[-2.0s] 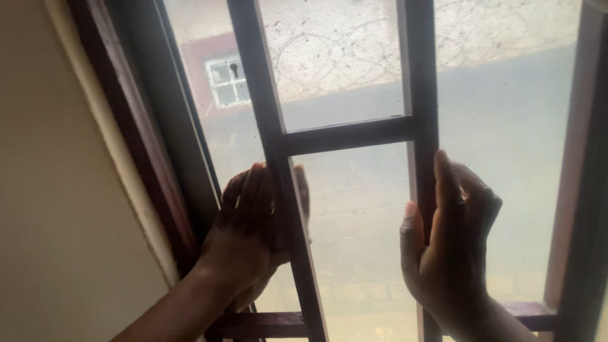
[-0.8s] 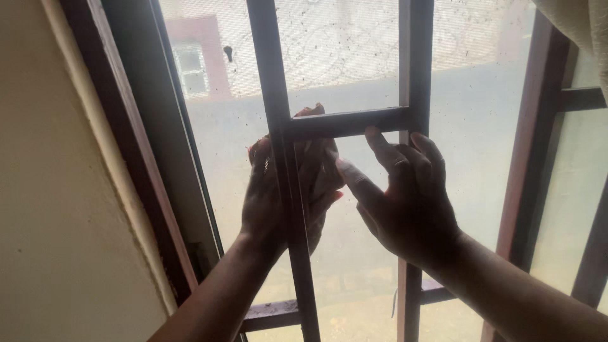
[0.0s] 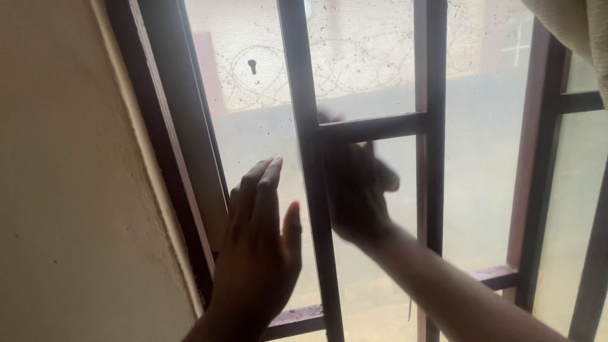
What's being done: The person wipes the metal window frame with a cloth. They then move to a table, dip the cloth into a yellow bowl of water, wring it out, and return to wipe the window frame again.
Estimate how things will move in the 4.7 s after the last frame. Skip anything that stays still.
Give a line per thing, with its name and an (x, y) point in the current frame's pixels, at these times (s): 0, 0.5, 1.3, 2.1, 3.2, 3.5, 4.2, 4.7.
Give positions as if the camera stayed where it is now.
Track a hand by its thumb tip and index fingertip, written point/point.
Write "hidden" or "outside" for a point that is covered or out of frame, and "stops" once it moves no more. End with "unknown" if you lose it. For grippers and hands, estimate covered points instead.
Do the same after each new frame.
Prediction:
beige cleaning cloth: (363, 166) (327, 190) (388, 210) (380, 222) (437, 229) (450, 133) (444, 201) (431, 212)
left hand: (294, 211)/(276, 170) (272, 202)/(250, 181) (266, 212)/(249, 192) (266, 213)/(255, 200) (352, 189)/(320, 151) (443, 136)/(412, 83) (435, 129)/(410, 79) (418, 125)/(403, 78)
right hand: (318, 175)/(315, 154) (304, 204)/(282, 179) (377, 218)/(379, 203) (359, 242)/(354, 199) (433, 199)/(413, 184) (412, 180)/(397, 151) (425, 215)/(412, 179) (427, 219)/(407, 207)

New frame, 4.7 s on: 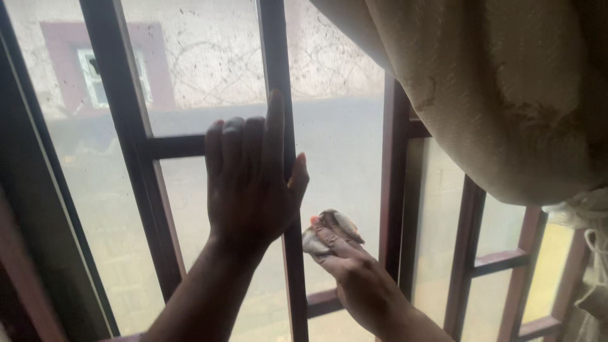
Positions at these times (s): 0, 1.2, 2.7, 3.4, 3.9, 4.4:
beige cleaning cloth: (332, 236) (359, 261) (351, 277) (368, 269) (313, 284) hidden
left hand: (295, 146)/(269, 94) (296, 241)/(295, 249) (293, 256)/(297, 264) stops
right hand: (328, 243)/(307, 230) (373, 272)/(359, 258) (355, 281)/(346, 267) (372, 294)/(371, 271) (316, 275)/(318, 262) (309, 268)/(319, 271)

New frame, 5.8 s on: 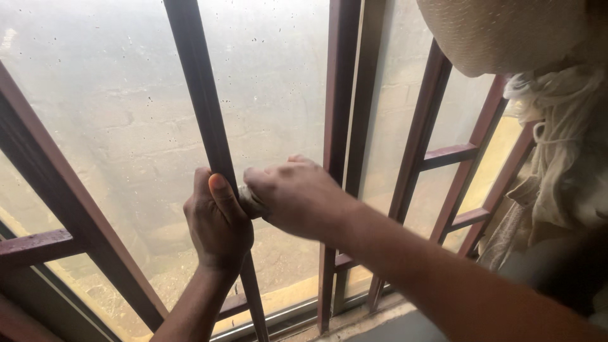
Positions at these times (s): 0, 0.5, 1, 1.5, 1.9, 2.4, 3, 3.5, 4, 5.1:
beige cleaning cloth: (253, 199) (258, 201) (314, 192) (336, 122) (334, 190) (351, 230) (346, 175) (417, 67) (372, 144) (365, 189)
left hand: (220, 178)/(233, 186) (224, 182)/(239, 187) (215, 178)/(229, 188) (218, 174)/(230, 184) (276, 183)/(256, 169) (319, 169)/(306, 158) (316, 168)/(303, 172) (341, 149)/(327, 133) (345, 133)/(321, 141) (334, 129)/(306, 133)
right hand: (258, 203)/(261, 189) (268, 214)/(275, 212) (313, 198)/(322, 187) (314, 149)/(359, 104) (329, 192)/(339, 166) (340, 215)/(331, 204) (344, 183)/(344, 162) (417, 81)/(430, 56) (353, 156)/(348, 134) (332, 203)/(372, 165)

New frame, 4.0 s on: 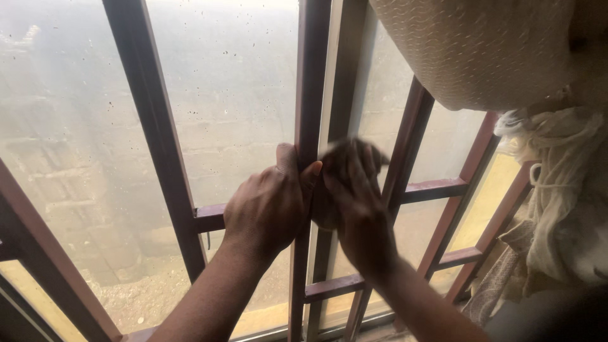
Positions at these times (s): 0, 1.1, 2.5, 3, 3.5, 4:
beige cleaning cloth: (347, 176) (342, 220) (324, 197) (324, 220) (342, 207) (363, 129)
left hand: (316, 164)/(296, 170) (307, 160)/(284, 161) (308, 169)/(287, 129) (309, 171)/(287, 132) (312, 171)/(285, 133) (312, 175)/(288, 138)
right hand: (329, 186)/(324, 165) (309, 231)/(349, 196) (310, 197)/(314, 199) (317, 222)/(307, 214) (312, 223)/(332, 188) (324, 154)/(352, 118)

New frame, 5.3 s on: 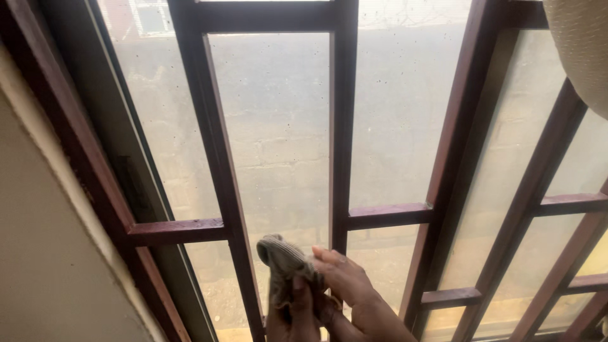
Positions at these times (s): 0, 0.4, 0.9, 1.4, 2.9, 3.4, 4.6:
beige cleaning cloth: (288, 271) (230, 148) (256, 209) (257, 225) hidden (238, 209) hidden
left hand: (297, 278)/(289, 249) (197, 172)/(227, 139) (268, 214)/(235, 184) (256, 213)/(235, 183) (260, 215)/(256, 213) (258, 228)/(241, 195) outside
right hand: (314, 289)/(304, 253) (296, 170)/(300, 164) (298, 156)/(322, 179) (307, 159)/(330, 180) (256, 219)/(256, 207) (271, 259)/(260, 227) unknown

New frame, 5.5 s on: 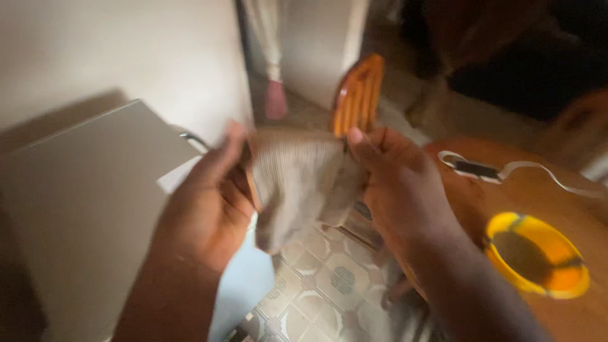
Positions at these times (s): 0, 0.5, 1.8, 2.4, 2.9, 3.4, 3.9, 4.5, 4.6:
beige cleaning cloth: (299, 188) (415, 179) outside outside (569, 279) (508, 281) (520, 276) stops
left hand: (244, 139)/(257, 143) (409, 152)/(410, 126) outside outside (567, 266)/(583, 266) (510, 275)/(524, 275) (538, 271)/(518, 278) (528, 264)/(527, 284) (529, 266)/(521, 281)
right hand: (355, 136)/(347, 151) (473, 162)/(457, 153) outside outside (593, 290)/(598, 296) (520, 278)/(534, 280) (525, 262)/(540, 271) (545, 273)/(540, 276) (549, 275)/(549, 277)

